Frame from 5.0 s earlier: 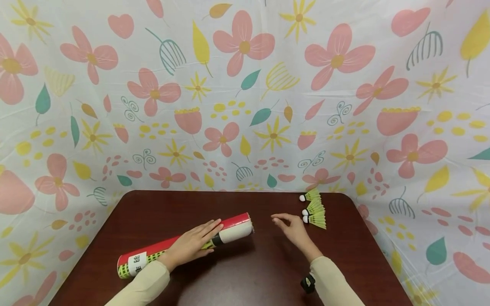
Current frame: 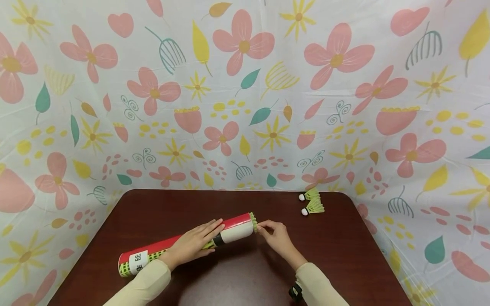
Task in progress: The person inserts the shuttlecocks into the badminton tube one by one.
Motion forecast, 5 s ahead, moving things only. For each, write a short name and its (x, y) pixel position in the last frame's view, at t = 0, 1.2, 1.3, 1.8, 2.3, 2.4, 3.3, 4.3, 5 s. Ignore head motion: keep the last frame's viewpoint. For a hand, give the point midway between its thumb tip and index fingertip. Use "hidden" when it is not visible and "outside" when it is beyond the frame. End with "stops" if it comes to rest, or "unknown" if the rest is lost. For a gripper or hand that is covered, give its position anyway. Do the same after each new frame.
yellow shuttlecock: (314, 207) (314, 207) (314, 207) (314, 207) (314, 207) (314, 207) (310, 211) (288, 214) (271, 214)
right hand: (264, 227) (262, 232) (262, 231) (281, 216) (316, 200) (323, 200) (328, 213) (306, 217) (289, 218)

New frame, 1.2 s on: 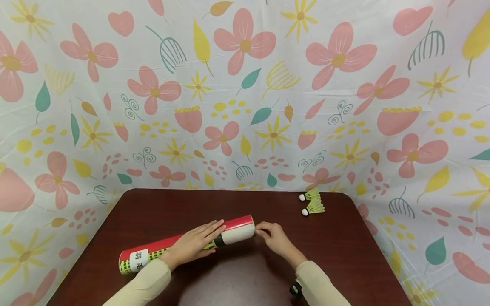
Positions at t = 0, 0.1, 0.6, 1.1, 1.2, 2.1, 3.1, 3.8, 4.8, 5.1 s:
yellow shuttlecock: (314, 207) (314, 207) (314, 207) (314, 207) (314, 207) (311, 212) (289, 214) (271, 215) (258, 221) (256, 221)
right hand: (262, 232) (263, 232) (282, 216) (317, 200) (324, 200) (328, 213) (307, 217) (289, 218) (273, 225) (271, 225)

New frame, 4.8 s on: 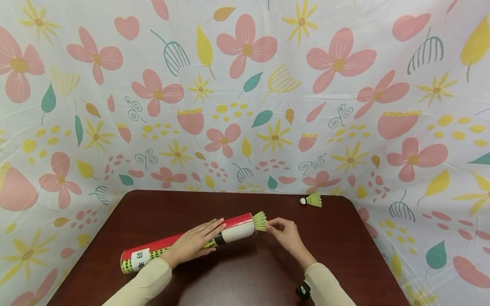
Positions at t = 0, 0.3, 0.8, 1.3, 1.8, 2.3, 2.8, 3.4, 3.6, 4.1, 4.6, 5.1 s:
right hand: (274, 227) (272, 227) (270, 227) (267, 229) (264, 231) (263, 232) (268, 229) (297, 203) (309, 197) (327, 198) (326, 200) (324, 203)

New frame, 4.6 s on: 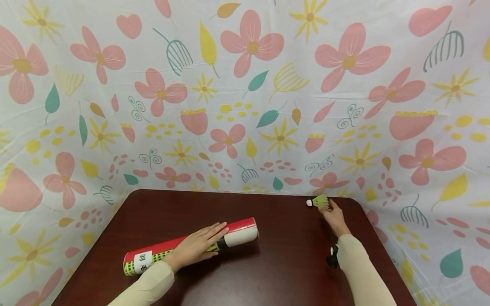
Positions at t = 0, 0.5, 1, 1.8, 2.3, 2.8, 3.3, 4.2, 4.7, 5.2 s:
yellow shuttlecock: (318, 201) (316, 203) (311, 207) (298, 206) (284, 208) (270, 216) (262, 220) (257, 223) (255, 224) hidden
right hand: (334, 203) (331, 205) (327, 210) (316, 209) (303, 212) (289, 220) (279, 226) (270, 229) (267, 230) (267, 232)

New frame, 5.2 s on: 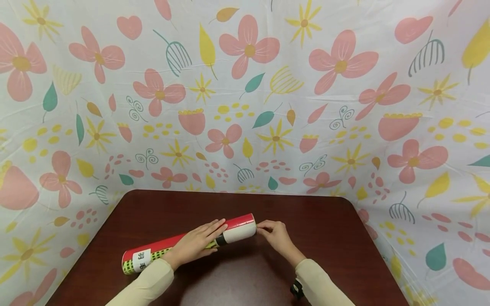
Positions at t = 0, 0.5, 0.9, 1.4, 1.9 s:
red badminton tube: (189, 244) (188, 244) (181, 239) (174, 236) (167, 239)
left hand: (229, 239) (228, 237) (221, 228) (214, 222) (208, 224)
right hand: (263, 230) (268, 227) (293, 222) (301, 228) (301, 230)

